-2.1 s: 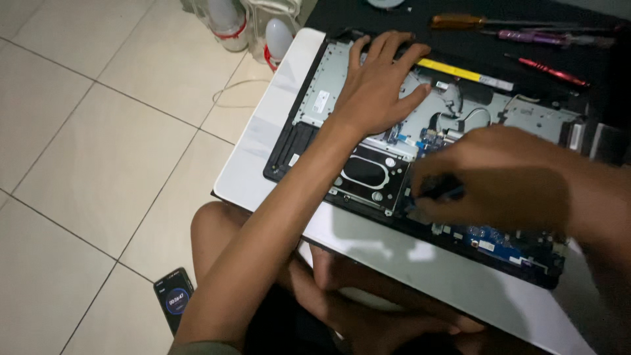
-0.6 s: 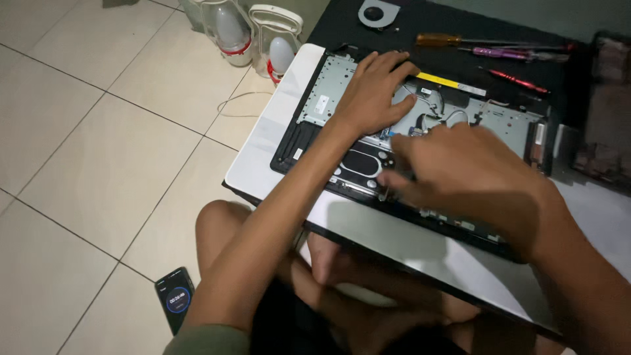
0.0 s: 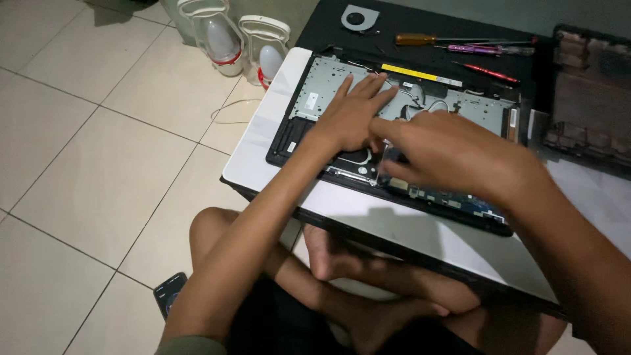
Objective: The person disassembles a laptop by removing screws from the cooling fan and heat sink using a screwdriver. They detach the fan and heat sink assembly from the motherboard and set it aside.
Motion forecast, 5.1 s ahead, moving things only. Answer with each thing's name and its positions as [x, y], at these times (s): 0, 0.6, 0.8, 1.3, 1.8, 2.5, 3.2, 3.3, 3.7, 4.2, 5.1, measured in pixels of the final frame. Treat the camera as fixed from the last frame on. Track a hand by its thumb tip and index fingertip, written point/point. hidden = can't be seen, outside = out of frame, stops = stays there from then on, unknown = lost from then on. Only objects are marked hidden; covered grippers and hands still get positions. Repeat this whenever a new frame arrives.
blue and black screwdriver: [391, 154] [385, 150] [394, 158] [396, 160] [394, 159] [391, 156] [389, 158] [394, 163] [393, 160] [397, 143] [415, 93]
left hand: [382, 143]/[399, 86] [395, 135]/[399, 86] [378, 146]/[397, 87] [380, 151]/[396, 87] [399, 136]/[397, 87] [384, 136]/[398, 88] [387, 139]/[399, 86] [388, 138]/[398, 86] [386, 138]/[399, 85] [396, 124]/[398, 108] [402, 110]/[388, 117]
right hand: [386, 172]/[383, 156] [371, 171]/[373, 141] [386, 179]/[371, 157] [393, 179]/[387, 162] [375, 143]/[409, 147] [391, 175]/[379, 158] [383, 171]/[388, 153] [397, 183]/[386, 159] [394, 179]/[387, 160] [396, 167]/[395, 154] [384, 186]/[390, 186]

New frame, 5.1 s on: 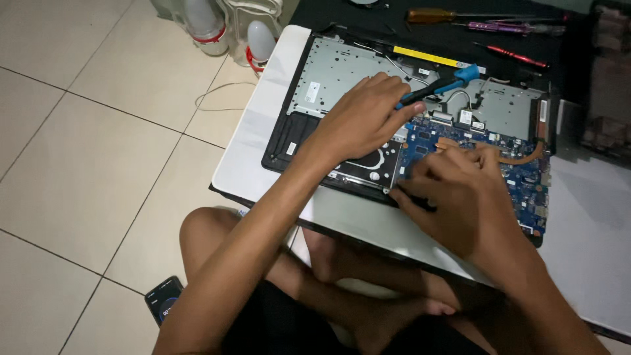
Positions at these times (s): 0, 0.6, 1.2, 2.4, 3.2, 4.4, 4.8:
blue and black screwdriver: [437, 87] [431, 85] [428, 86] [475, 91] [481, 89] [478, 84] [459, 92]
left hand: [422, 108]/[401, 114] [416, 105]/[395, 113] [415, 103]/[395, 108] [387, 200]/[405, 126] [363, 190]/[385, 136] [403, 75]/[405, 77] [394, 60]/[386, 58]
right hand: [398, 195]/[403, 194] [473, 73]/[472, 70] [491, 20]/[487, 20] [452, 113]/[452, 117] [471, 99]/[474, 102] [457, 105]/[466, 104] [432, 113]/[442, 113]

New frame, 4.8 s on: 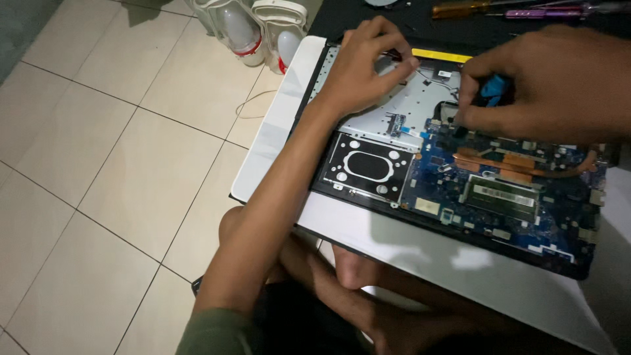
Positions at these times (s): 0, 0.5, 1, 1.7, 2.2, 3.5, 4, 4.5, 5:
blue and black screwdriver: [490, 93] [414, 82] [399, 90] [393, 65] [375, 84] hidden [363, 96] [364, 99] [365, 103]
left hand: [417, 61]/[410, 58] [421, 73]/[417, 53] [399, 45]/[403, 53] [401, 59]/[403, 60] [384, 15]/[393, 38] [372, 8]/[378, 31] [365, 10]/[372, 33] [370, 17]/[373, 38] [355, 96]/[367, 110]
right hand: [457, 117]/[472, 117] [399, 92]/[399, 81] [387, 106]/[381, 101] [393, 64]/[383, 75] [368, 70]/[373, 86] [339, 108]/[380, 109] [355, 118]/[344, 105] [333, 109]/[365, 89] [373, 115]/[353, 103]

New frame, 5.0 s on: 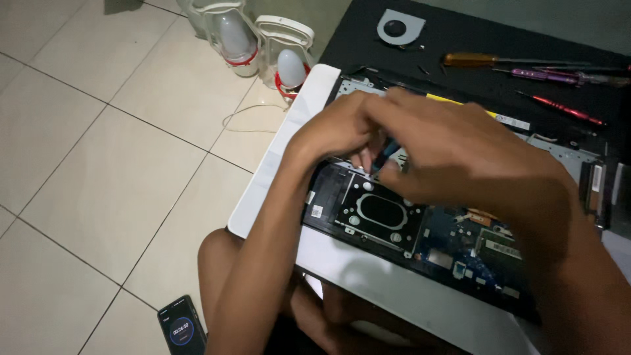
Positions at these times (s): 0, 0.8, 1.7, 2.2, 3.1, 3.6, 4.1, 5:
blue and black screwdriver: [385, 154] [390, 137] [382, 156] [387, 152] [391, 146] [393, 143] [401, 144] hidden
left hand: [365, 137]/[376, 152] [355, 123]/[398, 103] [385, 123]/[399, 109] [394, 116]/[402, 110] [407, 103]/[389, 120] [391, 114]/[385, 117] [390, 122]/[383, 122] [405, 116]/[396, 127]
right hand: [394, 169]/[372, 152] [380, 153]/[366, 136] [389, 177]/[369, 152] [370, 173]/[368, 140] [365, 141]/[384, 128] [380, 141]/[374, 122] [394, 164]/[374, 131] [416, 120]/[402, 119]

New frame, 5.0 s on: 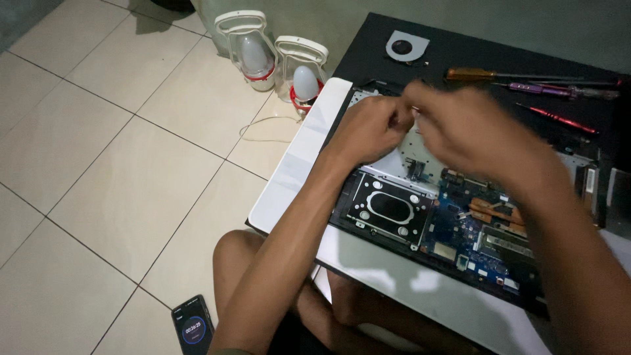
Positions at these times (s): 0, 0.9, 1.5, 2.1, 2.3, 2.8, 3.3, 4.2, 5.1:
blue and black screwdriver: hidden hidden hidden hidden hidden hidden hidden [480, 102] [449, 121]
left hand: [411, 124]/[403, 134] [398, 102]/[398, 111] [400, 242]/[418, 189] [388, 247]/[415, 191] [387, 247]/[414, 191] [397, 242]/[415, 192] [393, 243]/[424, 200] [409, 172]/[426, 151] [415, 164]/[419, 166]
right hand: [420, 125]/[407, 125] [413, 142]/[413, 147] [476, 89]/[471, 72] [462, 99]/[456, 89] [460, 99]/[455, 83] [455, 103]/[458, 105] [457, 102]/[459, 107] [467, 93]/[465, 48] [441, 101]/[439, 103]

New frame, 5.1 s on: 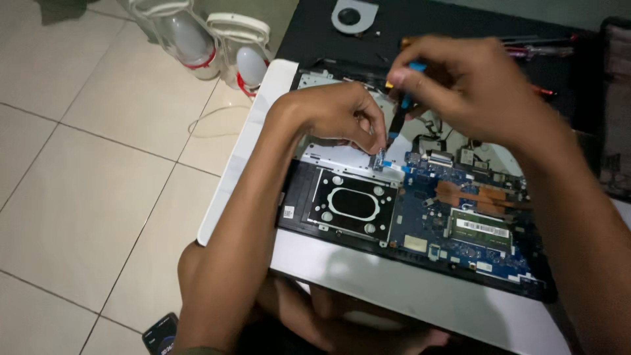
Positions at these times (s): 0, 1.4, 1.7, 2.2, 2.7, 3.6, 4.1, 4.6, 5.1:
blue and black screwdriver: [404, 103] [434, 111] hidden hidden hidden hidden hidden hidden hidden
left hand: [375, 151]/[380, 152] [376, 156]/[377, 151] [367, 153]/[378, 152] [378, 154]/[382, 147] [380, 156]/[384, 148] [377, 155]/[384, 146] [379, 157]/[384, 146] [377, 157]/[384, 148] [367, 173]/[383, 164]
right hand: [392, 81]/[391, 82] [413, 125]/[420, 118] [412, 144]/[403, 148] [387, 174]/[399, 169] [382, 164]/[398, 162] [382, 156]/[401, 170] [383, 155]/[401, 170] [379, 157]/[396, 166] [401, 143]/[403, 151]

